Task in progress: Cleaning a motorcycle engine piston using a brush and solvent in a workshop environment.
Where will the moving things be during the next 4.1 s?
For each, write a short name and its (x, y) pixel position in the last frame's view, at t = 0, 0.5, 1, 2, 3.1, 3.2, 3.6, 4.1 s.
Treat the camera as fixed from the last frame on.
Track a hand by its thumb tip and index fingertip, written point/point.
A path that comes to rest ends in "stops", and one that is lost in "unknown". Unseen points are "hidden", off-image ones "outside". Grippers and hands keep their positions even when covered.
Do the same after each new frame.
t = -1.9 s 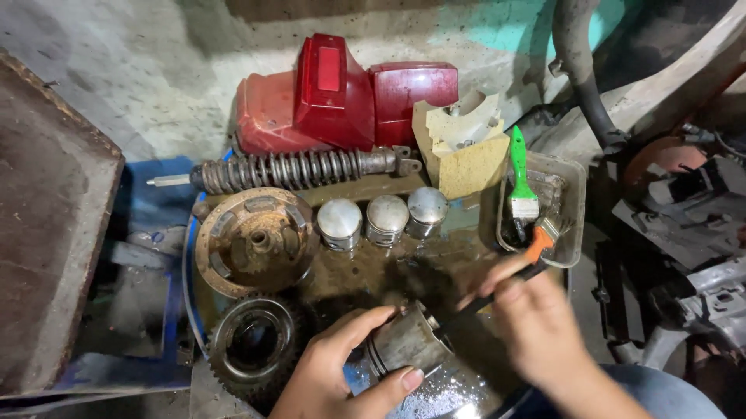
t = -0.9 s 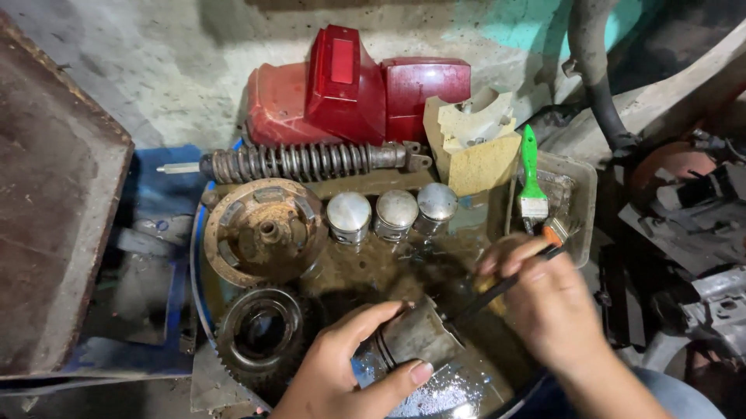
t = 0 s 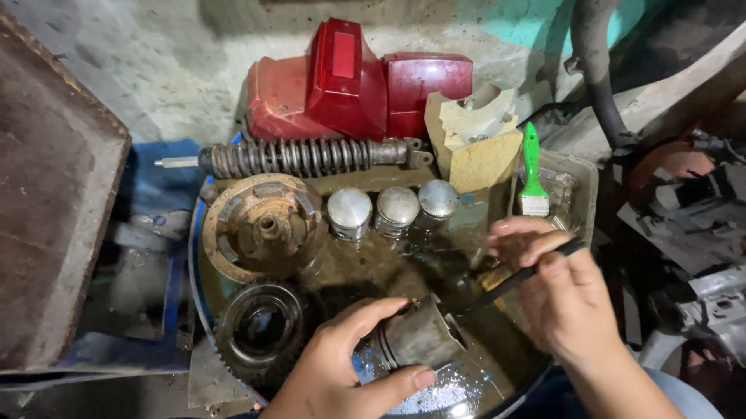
dirty metal piston: (420, 338) (411, 328) (406, 324) (398, 335) (417, 336) (418, 339) (414, 336) (413, 349)
thin black scrub brush: (511, 282) (565, 238) (507, 282) (548, 251) (556, 268) (555, 278) (538, 299) (483, 311)
left hand: (426, 374)/(410, 304) (420, 363)/(405, 289) (400, 355)/(393, 296) (422, 358)/(399, 292) (411, 358)/(411, 302) (412, 361)/(415, 305) (415, 364)/(411, 306) (429, 382)/(419, 312)
right hand: (549, 260)/(524, 266) (625, 231)/(605, 226) (532, 274)/(512, 260) (632, 247)/(584, 240) (668, 251)/(607, 252) (666, 262)/(602, 259) (620, 276)/(581, 270) (502, 296)/(487, 297)

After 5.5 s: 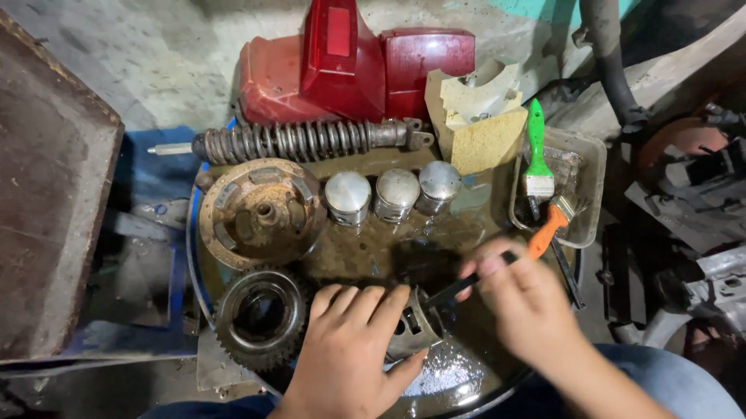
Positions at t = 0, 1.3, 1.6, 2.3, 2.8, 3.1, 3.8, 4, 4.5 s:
thin black scrub brush: (459, 285) (474, 282) (472, 277) (477, 281) (486, 276) (513, 271) (606, 199) (640, 175) (592, 235)
left hand: (424, 354)/(406, 290) (432, 352)/(411, 291) (426, 347)/(407, 284) (423, 348)/(414, 284) (426, 350)/(415, 285) (421, 345)/(398, 276) (425, 355)/(401, 297) (431, 354)/(408, 298) (427, 347)/(409, 298)
right hand: (487, 264)/(467, 276) (502, 252)/(481, 270) (501, 253)/(480, 265) (518, 253)/(493, 268) (538, 240)/(512, 258) (609, 225)/(584, 241) (671, 180)/(647, 178) (647, 187)/(635, 169) (562, 261)/(548, 212)

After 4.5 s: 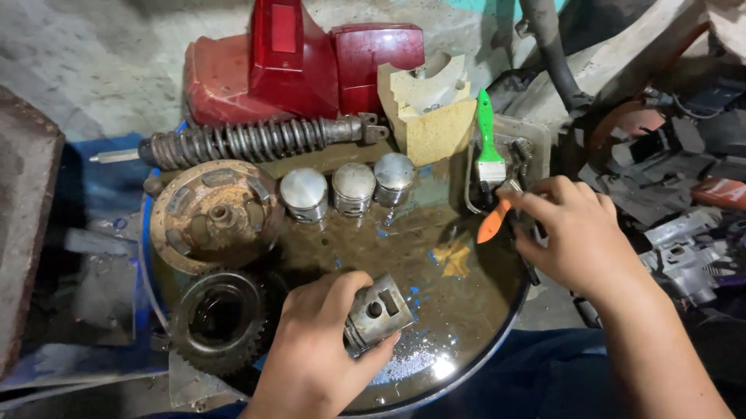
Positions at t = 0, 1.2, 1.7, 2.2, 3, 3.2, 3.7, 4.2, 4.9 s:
dirty metal piston: (377, 312) (385, 305) (389, 314) (396, 321) (396, 322) (390, 317) (388, 313) (384, 309) (365, 289)
orange-handled paintbrush: (499, 213) (561, 177) (482, 296) (450, 276) (473, 253) (461, 286) (473, 270) (464, 281) (471, 343)
left hand: (392, 335)/(371, 289) (399, 339)/(370, 285) (403, 348)/(376, 284) (405, 364)/(386, 283) (406, 360)/(382, 274) (404, 357)/(375, 268) (400, 349)/(373, 267) (397, 342)/(366, 264) (378, 322)/(349, 263)
right hand: (519, 242)/(503, 197) (601, 159)/(590, 157) (542, 279)/(515, 272) (503, 265)/(478, 257) (521, 239)/(499, 232) (512, 277)/(485, 267) (527, 254)/(504, 250) (499, 292)/(479, 277) (503, 382)/(479, 347)

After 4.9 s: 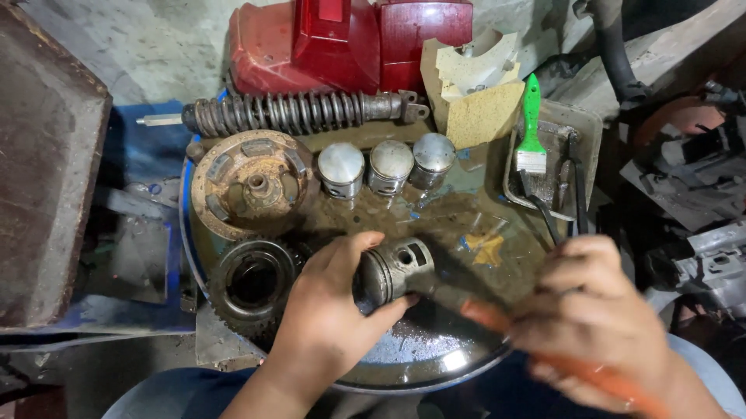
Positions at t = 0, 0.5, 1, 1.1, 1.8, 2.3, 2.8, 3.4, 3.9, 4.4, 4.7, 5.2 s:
dirty metal piston: (395, 269) (408, 272) (406, 280) (411, 282) (423, 295) (430, 297) (432, 295) (434, 295) (410, 277) (421, 285) (418, 287) (412, 291)
orange-handled paintbrush: (513, 329) (544, 240) (554, 248) (526, 268) (507, 262) (486, 242) (541, 202) (539, 210) (550, 220) (508, 248) (482, 255) (480, 264)
left hand: (406, 303)/(380, 242) (419, 301)/(396, 250) (426, 314)/(394, 248) (418, 319)/(397, 246) (434, 320)/(387, 242) (440, 337)/(377, 241) (442, 341)/(394, 234) (449, 341)/(422, 290) (430, 314)/(377, 263) (436, 323)/(386, 275) (437, 324)/(400, 265) (438, 325)/(406, 263)
right hand: (535, 373)/(511, 336) (574, 226)/(555, 226) (608, 237)/(583, 225) (573, 254)/(549, 242) (559, 261)/(542, 251) (527, 238)/(513, 232) (595, 207)/(583, 200) (589, 205)/(568, 201) (605, 206)/(589, 205) (549, 215)/(528, 226) (509, 227)/(487, 241) (507, 245)/(487, 251)

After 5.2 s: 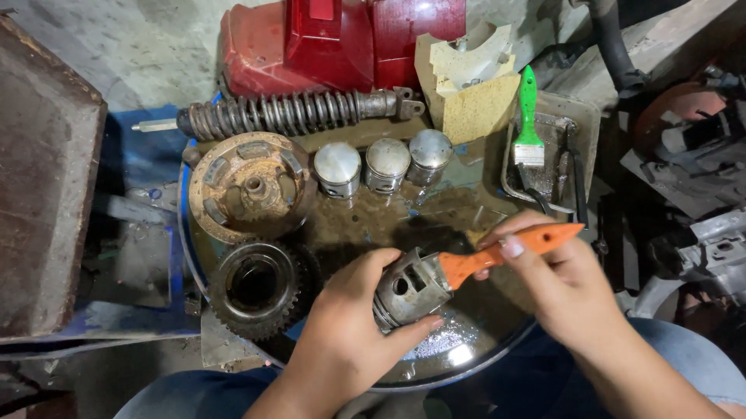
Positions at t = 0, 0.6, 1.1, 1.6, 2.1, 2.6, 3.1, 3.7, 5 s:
dirty metal piston: (410, 290) (397, 273) (373, 256) (402, 280) (404, 282) (396, 275) (402, 281) (404, 284) (414, 290)
orange-handled paintbrush: (478, 261) (544, 222) (544, 217) (558, 228) (458, 265) (449, 272) (454, 263) (451, 275) (468, 266)
left hand: (437, 322)/(404, 261) (387, 264)/(410, 253) (386, 262)/(388, 248) (405, 304)/(391, 248) (401, 316)/(395, 253) (388, 309)/(387, 244) (391, 320)/(391, 250) (393, 322)/(397, 254) (383, 300)/(408, 256)
right hand: (504, 241)/(484, 247) (595, 200)/(570, 208) (595, 198)/(572, 201) (635, 208)/(594, 208) (484, 249)/(465, 253) (475, 258)/(454, 262) (479, 240)/(455, 255) (476, 256)/(452, 267) (491, 233)/(465, 256)

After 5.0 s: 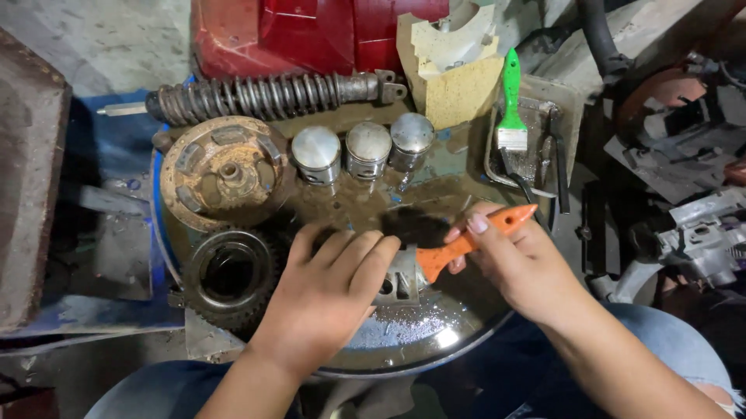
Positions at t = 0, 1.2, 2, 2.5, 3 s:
dirty metal piston: (396, 277) (384, 274) (378, 271) (375, 277) (374, 306)
thin black scrub brush: (561, 161) (561, 161) (561, 161) (592, 144) (581, 149)
orange-handled paintbrush: (451, 251) (553, 182) (543, 157) stops
left hand: (366, 288)/(390, 243) (377, 316)/(374, 239) (374, 290)/(364, 236) (378, 299)/(368, 239) (388, 297)/(368, 260)
right hand: (473, 218)/(448, 242) (602, 136)/(568, 165) (522, 181)/(531, 138) (570, 173)/(586, 163) (561, 182)/(587, 167)

